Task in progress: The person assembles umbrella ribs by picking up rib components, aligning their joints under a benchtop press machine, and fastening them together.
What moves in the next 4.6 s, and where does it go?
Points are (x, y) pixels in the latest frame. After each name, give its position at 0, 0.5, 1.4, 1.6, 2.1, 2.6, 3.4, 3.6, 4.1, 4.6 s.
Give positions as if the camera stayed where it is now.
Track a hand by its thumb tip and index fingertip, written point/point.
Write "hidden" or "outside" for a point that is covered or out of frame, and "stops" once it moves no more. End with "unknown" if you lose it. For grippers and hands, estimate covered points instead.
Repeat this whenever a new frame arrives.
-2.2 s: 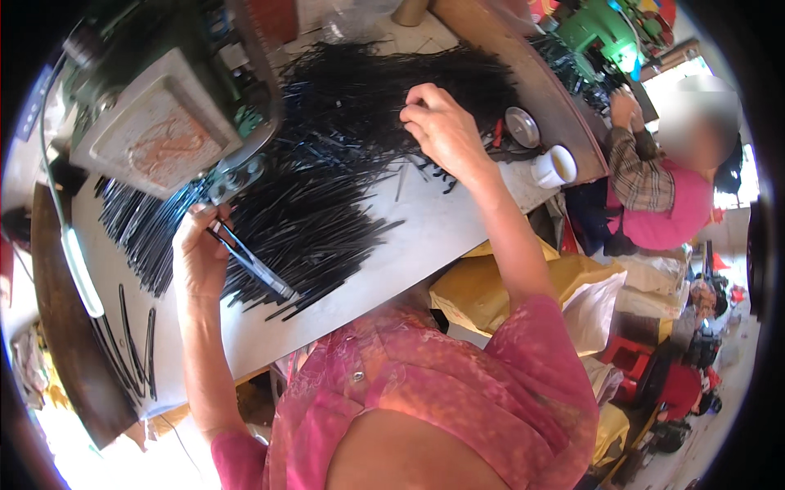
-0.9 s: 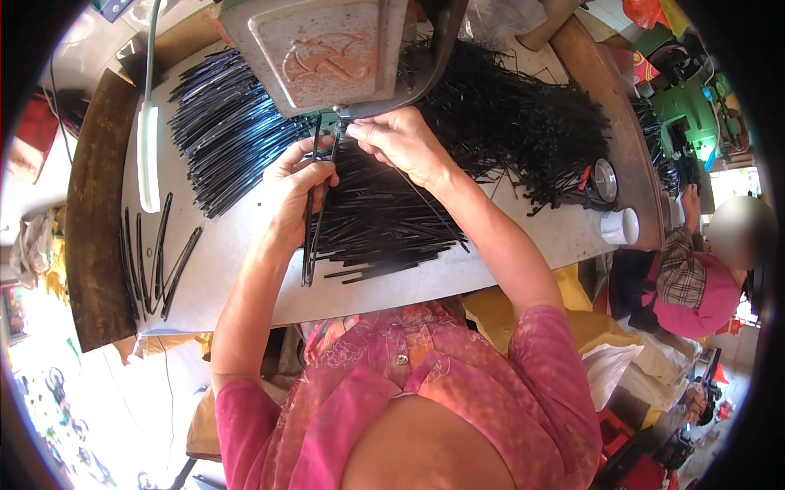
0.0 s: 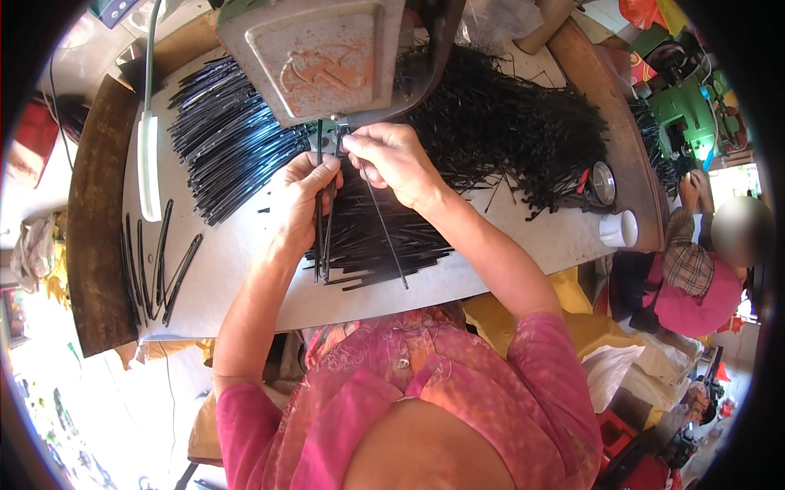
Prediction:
folded black umbrella rib assembly: (321, 208) (323, 207) (279, 238) (178, 280) stops
short black rib strut: hidden hidden hidden hidden hidden (313, 163) (311, 148) (312, 146) (366, 166) (365, 164)
thin wire rib link: hidden hidden hidden hidden hidden (368, 154) (351, 135) (352, 134) hidden hidden
left hand: (335, 158)/(335, 167) (337, 157)/(332, 162) (297, 172)/(289, 171) (215, 221)/(207, 206) (319, 179)/(318, 171) (316, 175)/(315, 166) (306, 158)/(313, 147) (309, 156)/(311, 145) (313, 175)/(310, 173) (268, 170)/(270, 162)
right hand: (348, 140)/(350, 153) (343, 140)/(345, 155) (447, 115)/(443, 114) (428, 135)/(432, 131) (440, 147)/(444, 147) (378, 165)/(375, 163) (355, 142)/(353, 144) stops

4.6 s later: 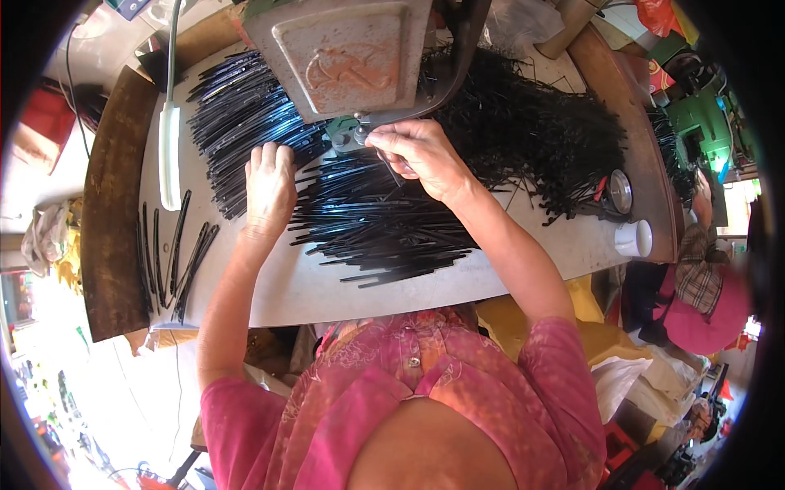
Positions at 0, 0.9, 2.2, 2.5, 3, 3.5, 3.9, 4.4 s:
short black rib strut: (386, 163) (419, 132) (444, 116) (445, 116) (405, 154) (405, 135) hidden hidden
black channel umbrella rib: hidden (314, 158) (316, 165) (304, 184) (309, 207) (336, 161) (354, 129) (354, 127)
left hand: (288, 165)/(291, 157) (325, 162)/(325, 142) (333, 162)/(334, 143) (329, 162)/(333, 142) (323, 194)/(322, 210) (359, 191)/(344, 167) (331, 126)/(343, 139) (333, 125)/(344, 134)
right hand: (376, 135)/(370, 145) (412, 122)/(406, 129) (401, 116)/(395, 116) (402, 117)/(397, 118) (383, 162)/(386, 167) (404, 118)/(395, 119) (412, 103)/(402, 107) (419, 106)/(409, 116)

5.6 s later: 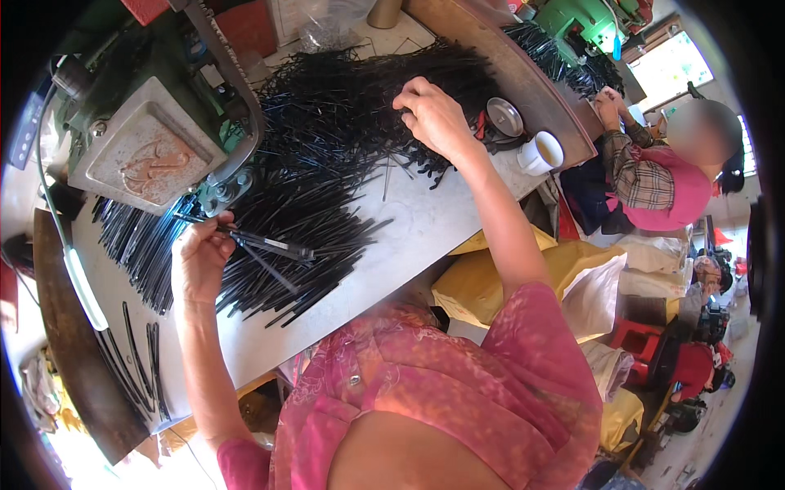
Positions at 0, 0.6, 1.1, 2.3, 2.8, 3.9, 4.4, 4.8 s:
black channel umbrella rib: (245, 238) (225, 273) (226, 274) (228, 268) (222, 273) (226, 260) (167, 349) (163, 366)
long thin black rib rod: hidden hidden hidden (315, 225) (308, 245) (259, 267) hidden hidden
left hand: (207, 219)/(212, 218) (222, 226)/(222, 228) (229, 228)/(225, 217) (232, 225)/(223, 201) (225, 228)/(227, 238) (228, 212)/(218, 217) (153, 304)/(140, 292) (228, 235)/(225, 230)
right hand: (407, 112)/(401, 104) (396, 100)/(394, 90) (262, 197)/(257, 185) (234, 188)/(239, 197) (242, 198)/(246, 207) (278, 162)/(279, 165) (298, 157)/(302, 153) (299, 155)/(305, 156)

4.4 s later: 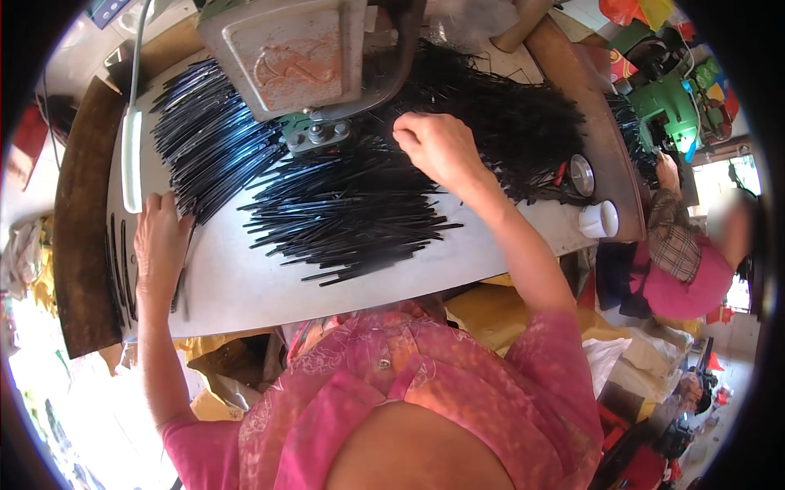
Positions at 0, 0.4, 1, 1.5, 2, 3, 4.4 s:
black channel umbrella rib: (183, 263) (170, 279) stops
short black rib strut: hidden hidden hidden (275, 164) (287, 141) (294, 149) (297, 146)
thin wire rib link: hidden hidden hidden (406, 130) (332, 137) (330, 128) (331, 126)
left hand: (187, 213)/(178, 195) (295, 176)/(295, 170) (292, 181)/(299, 169) (280, 172)/(283, 164) (278, 156)/(284, 141) (289, 158)/(292, 145) (295, 155)/(300, 142)
right hand: (399, 132)/(403, 130) (396, 131)/(400, 134) (430, 152)/(434, 150) (418, 153)/(416, 148) (339, 151)/(337, 151) (355, 116)/(350, 116) (353, 111)/(349, 112)

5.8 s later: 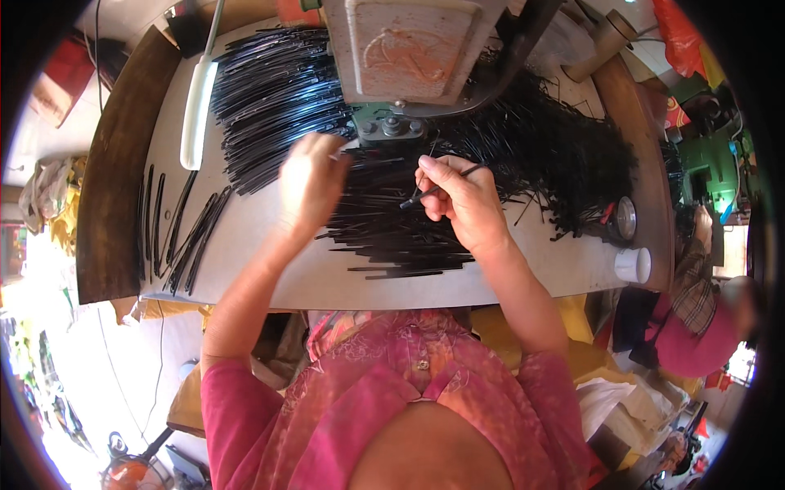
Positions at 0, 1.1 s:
short black rib strut: (444, 185) (423, 163)
thin wire rib link: (428, 159) (404, 153)
left hand: (346, 160)/(344, 150) (354, 142)/(359, 129)
right hand: (425, 160)/(422, 175) (404, 127)/(407, 154)

